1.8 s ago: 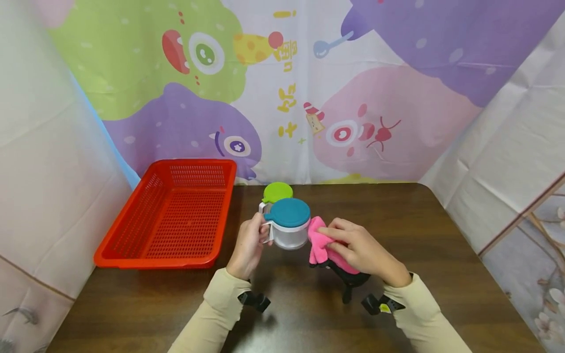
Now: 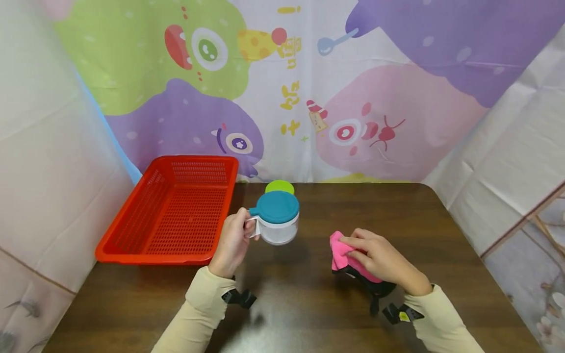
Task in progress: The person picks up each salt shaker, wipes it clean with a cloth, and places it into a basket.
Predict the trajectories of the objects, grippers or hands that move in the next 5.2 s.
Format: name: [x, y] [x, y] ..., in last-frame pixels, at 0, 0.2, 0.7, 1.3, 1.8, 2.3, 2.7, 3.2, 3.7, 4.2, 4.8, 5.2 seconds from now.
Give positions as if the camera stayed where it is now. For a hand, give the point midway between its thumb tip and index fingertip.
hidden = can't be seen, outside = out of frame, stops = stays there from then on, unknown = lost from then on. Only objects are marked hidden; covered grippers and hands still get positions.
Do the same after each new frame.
salt shaker with blue lid: [277, 217] [272, 216] [265, 208] [255, 196] [246, 187] [236, 179] [232, 175] [220, 167] [206, 165] [196, 166] [184, 171] [183, 173]
left hand: [248, 218] [244, 217] [236, 210] [226, 199] [218, 190] [208, 183] [203, 180] [194, 172] [183, 168] [175, 169] [168, 172] [168, 173]

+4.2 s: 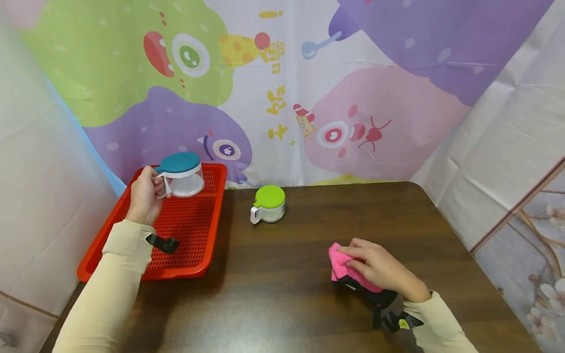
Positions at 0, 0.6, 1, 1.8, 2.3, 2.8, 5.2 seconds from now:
salt shaker with blue lid: [182, 175] [171, 179] [171, 181] [171, 190] [172, 191] [171, 191] [167, 197]
left hand: [160, 178] [152, 182] [153, 183] [157, 189] [158, 190] [158, 192] [156, 186]

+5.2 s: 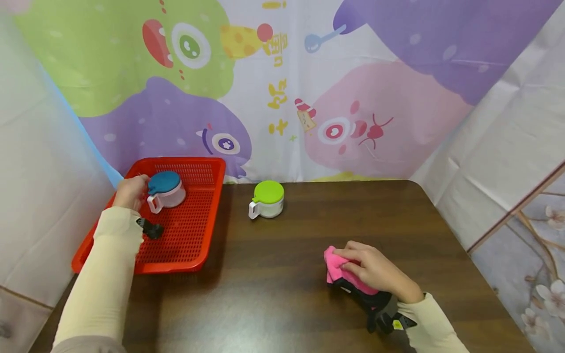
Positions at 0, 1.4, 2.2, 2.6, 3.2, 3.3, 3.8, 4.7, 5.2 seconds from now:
left hand: [154, 180] [191, 160] [213, 160] [226, 163] [239, 172] [241, 174] [248, 186] [251, 199] [252, 202]

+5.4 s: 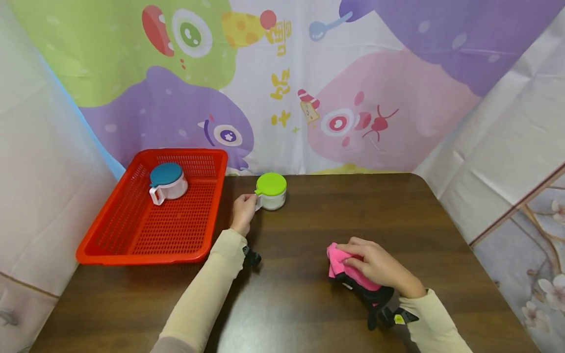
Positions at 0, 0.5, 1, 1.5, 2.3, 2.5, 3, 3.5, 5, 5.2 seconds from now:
salt shaker with green lid: [271, 191] [271, 192] [271, 192] [271, 193] [269, 196] [273, 197] [280, 199] [285, 201] [299, 222] [300, 222]
pink and black cloth: [347, 269] [348, 269] [349, 269] [349, 270] [350, 269] [350, 269] [350, 267] [349, 266] [350, 258] [350, 256]
left hand: [255, 195] [257, 196] [259, 198] [256, 199] [253, 199] [255, 199] [260, 201] [262, 203] [270, 222] [272, 223]
right hand: [334, 250] [333, 251] [334, 251] [335, 251] [336, 250] [336, 251] [336, 249] [336, 249] [338, 239] [338, 236]

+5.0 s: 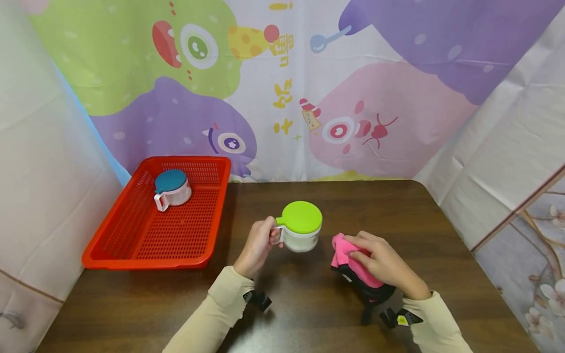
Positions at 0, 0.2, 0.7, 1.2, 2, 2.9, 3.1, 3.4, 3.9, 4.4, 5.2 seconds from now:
salt shaker with green lid: [301, 226] [302, 226] [305, 223] [308, 223] [308, 219] [312, 219] [313, 219] [313, 219] [309, 216] stops
pink and black cloth: [352, 263] [352, 260] [344, 255] [339, 254] [330, 256] [319, 258] [318, 259] [316, 262] [315, 264] [320, 265] [325, 260]
left hand: [273, 227] [274, 227] [278, 227] [283, 228] [286, 227] [292, 228] [292, 228] [292, 227] [290, 225] stops
right hand: [340, 244] [340, 241] [334, 232] [330, 230] [320, 233] [310, 236] [309, 237] [306, 241] [304, 245] [309, 246] [317, 239]

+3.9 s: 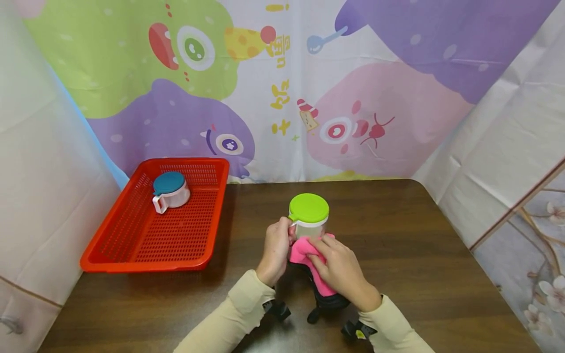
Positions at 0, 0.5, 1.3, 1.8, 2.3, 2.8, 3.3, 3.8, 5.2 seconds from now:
pink and black cloth: [314, 265] [319, 266] [324, 260] [327, 254] [327, 248] [320, 245] [316, 246] [312, 248] [320, 257]
right hand: [303, 246] [308, 247] [316, 239] [319, 234] [320, 227] [313, 222] [309, 227] [304, 234] [315, 234]

